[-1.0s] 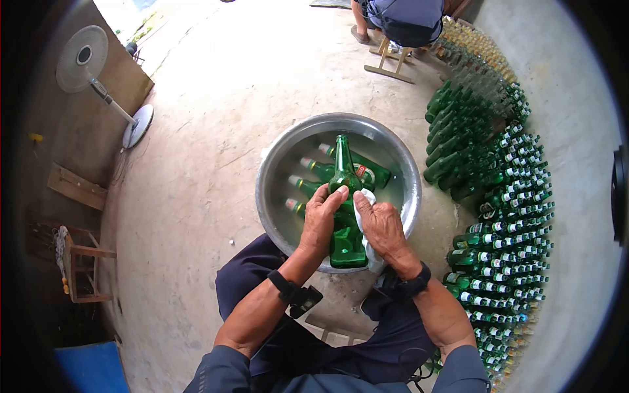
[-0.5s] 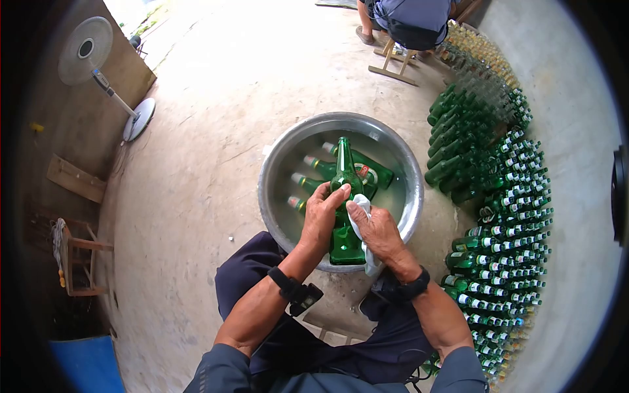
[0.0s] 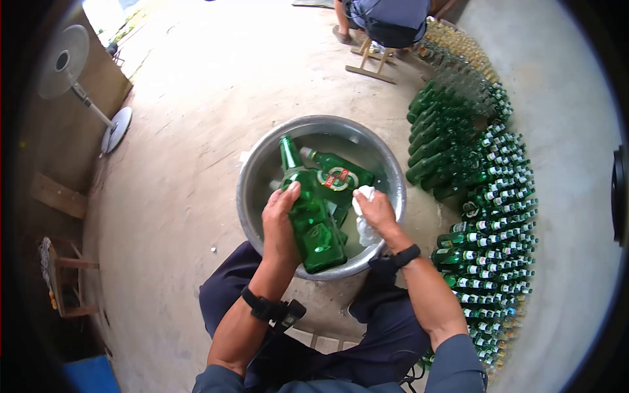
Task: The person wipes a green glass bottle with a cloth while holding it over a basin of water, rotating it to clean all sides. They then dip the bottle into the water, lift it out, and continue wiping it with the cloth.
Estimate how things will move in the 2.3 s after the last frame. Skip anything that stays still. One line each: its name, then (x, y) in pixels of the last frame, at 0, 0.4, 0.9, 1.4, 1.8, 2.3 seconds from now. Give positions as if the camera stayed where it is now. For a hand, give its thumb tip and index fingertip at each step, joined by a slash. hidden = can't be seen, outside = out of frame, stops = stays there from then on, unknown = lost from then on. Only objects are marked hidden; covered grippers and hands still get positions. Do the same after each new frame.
green glass bottle without label: (308, 210) (298, 215) (304, 214) (314, 206) (329, 210) (334, 219)
white cloth: (366, 218) (352, 197) (357, 217) (342, 220) (348, 198) (351, 195)
left hand: (291, 185)/(303, 184) (283, 188)/(291, 189) (288, 188)/(297, 189) (310, 186)/(303, 184) (327, 191)/(322, 187) (330, 199)/(330, 195)
right hand: (354, 189)/(361, 198) (351, 222)/(355, 194) (352, 224)/(354, 224) (336, 197)/(334, 211) (342, 189)/(353, 185) (344, 186)/(354, 184)

